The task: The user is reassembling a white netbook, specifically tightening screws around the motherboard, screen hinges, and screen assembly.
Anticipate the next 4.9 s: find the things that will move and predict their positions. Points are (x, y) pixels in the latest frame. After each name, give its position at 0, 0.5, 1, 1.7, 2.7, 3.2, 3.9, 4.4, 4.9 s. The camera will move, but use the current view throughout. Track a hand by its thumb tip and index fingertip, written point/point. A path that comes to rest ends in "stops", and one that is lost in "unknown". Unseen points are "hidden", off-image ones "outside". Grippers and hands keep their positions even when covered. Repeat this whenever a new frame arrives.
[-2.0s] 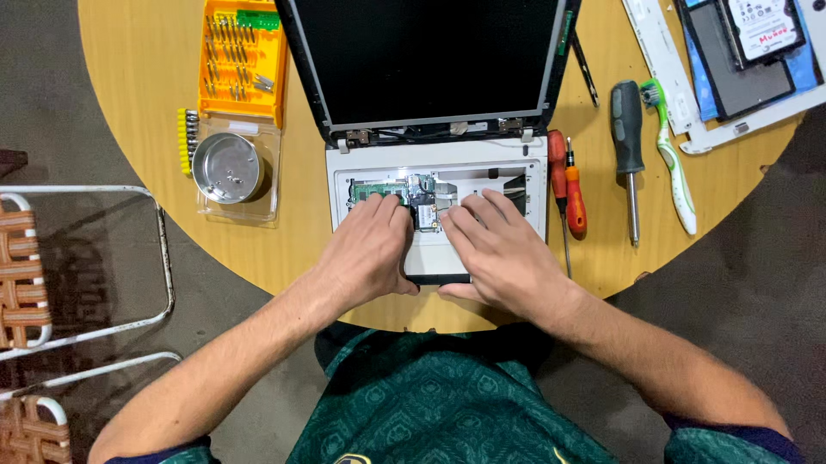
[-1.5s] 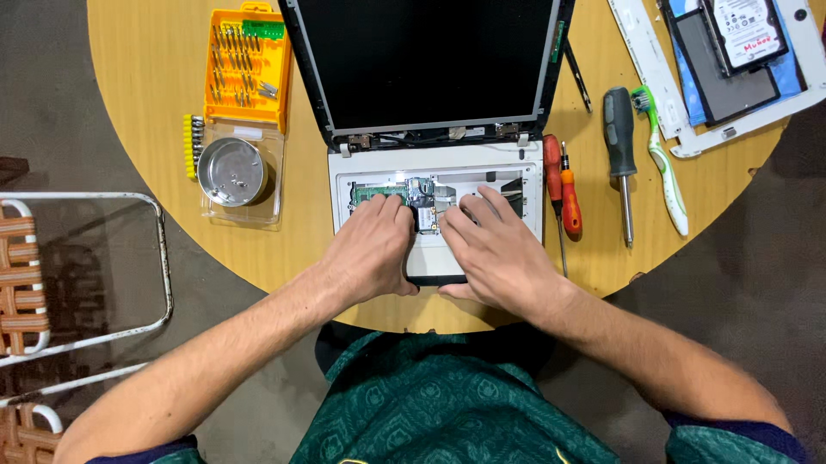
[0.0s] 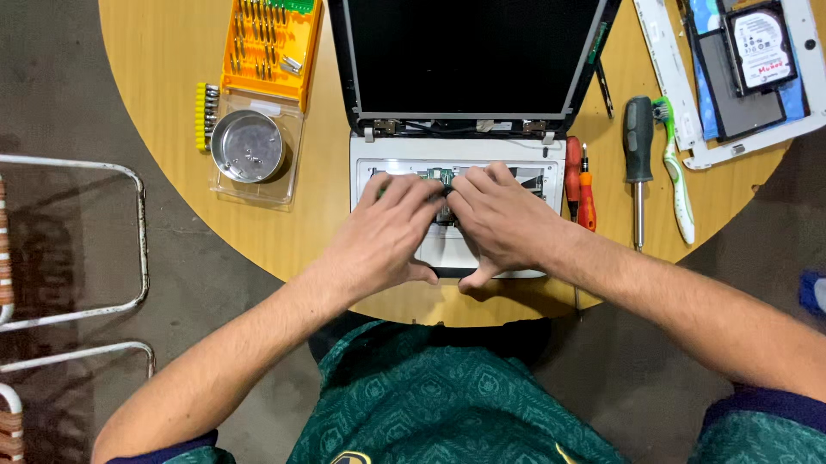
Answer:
left hand: (429, 286)/(435, 204) (438, 234)/(429, 204) (435, 227)/(430, 203) (435, 224)/(433, 213) (427, 229)/(435, 217) (469, 223)/(479, 206) (521, 209)/(530, 203) (522, 216)/(525, 209) (513, 212)/(533, 199)
right hand: (460, 286)/(472, 212) (455, 286)/(471, 209) (455, 288)/(468, 208) (458, 287)/(466, 206) (471, 285)/(477, 207) (556, 224)/(584, 223) (536, 201)/(576, 200) (538, 194)/(576, 206) (584, 215)/(606, 221)

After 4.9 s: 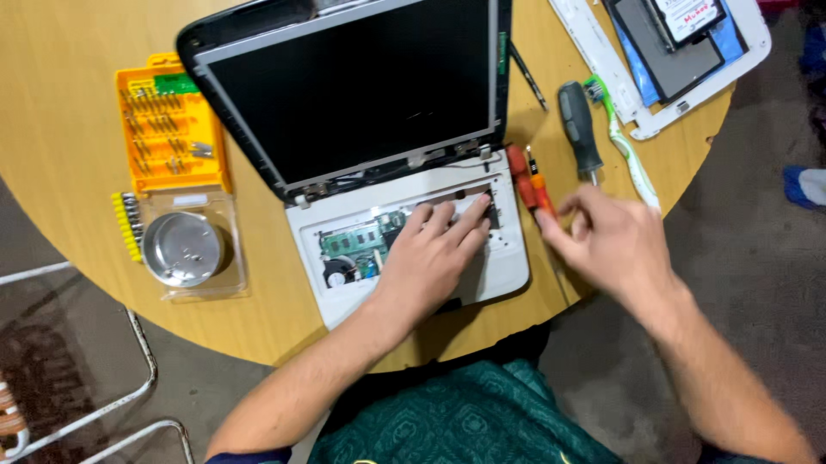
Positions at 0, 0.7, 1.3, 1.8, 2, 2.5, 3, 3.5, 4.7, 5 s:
long red-handled screwdriver: (530, 204) (530, 204) (530, 204) (530, 204) (530, 204) (530, 204) (530, 204) (530, 204) (537, 224) (532, 231)
left hand: (468, 243)/(485, 223) (511, 291)/(491, 242) (497, 288)/(488, 243) (505, 280)/(485, 239) (499, 281)/(479, 240) (392, 305)/(394, 291) (356, 323)/(366, 313) (371, 324)/(374, 314) stops
right hand: (541, 221)/(566, 221) (541, 258)/(554, 256) (544, 257)/(554, 261) (540, 254)/(557, 258) (543, 258)/(556, 259) (546, 247)/(559, 252) (561, 242)/(571, 251) (553, 245)/(568, 252) (583, 281)/(573, 274) (557, 244)/(551, 252)

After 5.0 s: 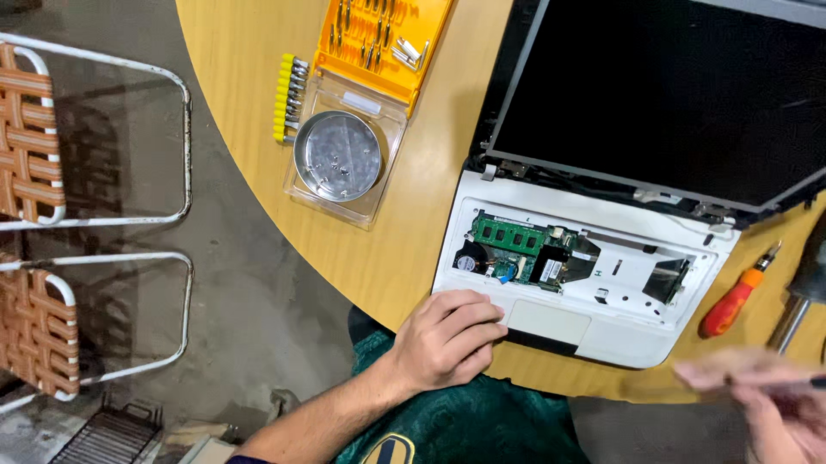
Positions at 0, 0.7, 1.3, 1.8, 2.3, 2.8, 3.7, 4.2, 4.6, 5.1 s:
long red-handled screwdriver: (794, 384) (589, 213) (533, 261) (508, 294) (799, 304) (765, 285) (733, 296) (701, 315) (793, 341) (807, 301)
left hand: (492, 333)/(502, 326) (492, 334)/(500, 327) (479, 316)/(500, 221) (572, 303)/(493, 284) (420, 265)/(406, 272) (428, 272)/(420, 277) (434, 273)/(425, 281) (435, 278)/(426, 285) (436, 282)/(428, 292) (445, 293)/(435, 301)
right hand: (733, 364)/(715, 365) (516, 220)/(512, 213) (515, 249)/(512, 255) (480, 251)/(485, 256) (627, 263)/(641, 250) (649, 264)/(694, 260) (627, 274)/(655, 268) (601, 292)/(628, 282) (719, 321)/(733, 316) (763, 343)/(797, 313)

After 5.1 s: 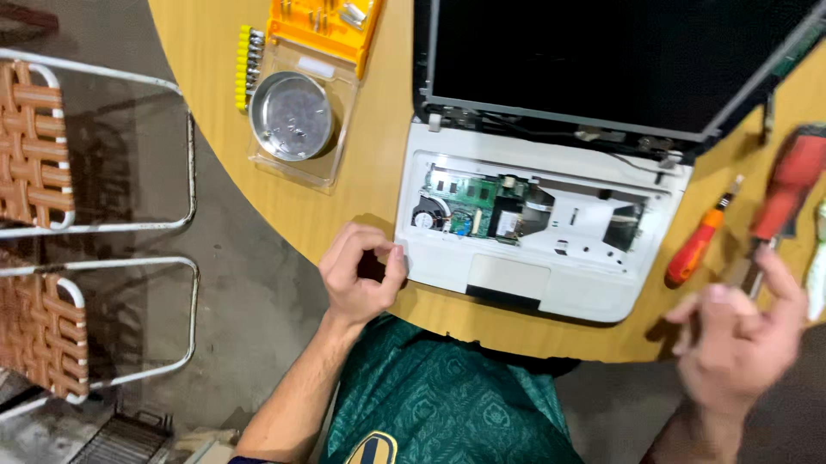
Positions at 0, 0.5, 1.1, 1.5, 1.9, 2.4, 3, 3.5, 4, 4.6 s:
white netbook: (552, 134) (552, 134) (552, 134) (583, 138) (587, 138) (577, 134) (554, 134) stops
long red-handled screwdriver: (767, 235) (706, 231) stops
large gray-handled screwdriver: (781, 222) (781, 222) (781, 222) (781, 222) (781, 222) (781, 222) (781, 222) (781, 222) (781, 222) outside
left hand: (397, 243)/(389, 254) (443, 273)/(431, 275) (588, 325)/(646, 269) (617, 343)/(681, 294) (578, 349)/(640, 287) (524, 325)/(514, 324) (571, 224)/(588, 201) (607, 175)/(622, 165) (609, 171)/(610, 163) (615, 177)/(646, 163)
right hand: (726, 283)/(758, 249) (682, 293)/(678, 267) (671, 323)/(683, 305) (674, 346)/(693, 327) (650, 346)/(675, 334) (635, 351)/(653, 338) (623, 330)/(643, 320) (674, 205)/(684, 186) (766, 214)/(788, 214) outside

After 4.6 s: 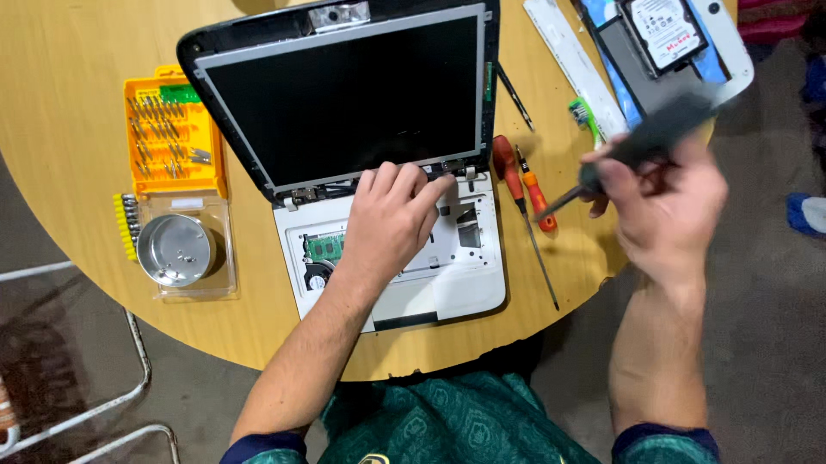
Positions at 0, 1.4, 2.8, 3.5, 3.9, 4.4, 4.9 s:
large gray-handled screwdriver: (619, 157) (527, 98) (516, 72) (590, 148) (591, 152) (571, 137) (568, 131)
left hand: (432, 194)/(443, 177) (425, 200)/(450, 162) (459, 190)/(466, 170) (465, 191)/(470, 165) (459, 176)/(458, 158) (520, 102)/(488, 119) (512, 93)/(491, 115)
right hand: (584, 162)/(603, 145) (508, 105)/(522, 76) (493, 76)/(515, 64) (566, 150)/(591, 121) (557, 155)/(586, 125) (539, 142)/(560, 118) (530, 138)/(553, 121)

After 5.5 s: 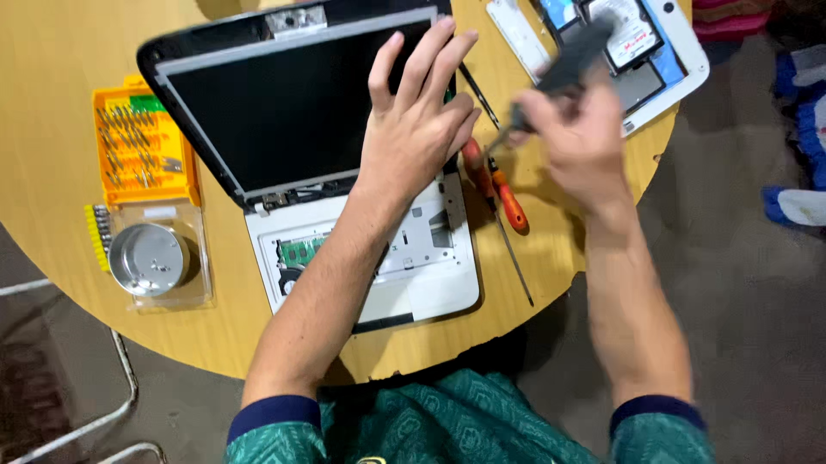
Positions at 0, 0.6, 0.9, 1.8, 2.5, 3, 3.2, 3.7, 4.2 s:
large gray-handled screwdriver: (549, 85) (533, 153) (518, 180) stops
small orange-red precision screwdriver: (505, 192) (505, 192) (505, 192) (500, 165) (469, 131) (471, 112) (471, 111) (463, 117) (496, 139)
left hand: (478, 93)/(451, 121) (472, 160)/(485, 150) (423, 176)/(433, 167) (393, 173)/(402, 161) (391, 173)/(396, 163) (443, 208)/(411, 183) (432, 195)/(414, 186) stops
right hand: (526, 90)/(541, 71) (513, 156)/(546, 122) (503, 204)/(524, 189) (507, 164)/(519, 150) (460, 131)/(474, 119) (463, 103)/(485, 110) (464, 99)/(485, 108) (467, 114)/(467, 125) (500, 126)/(503, 123)

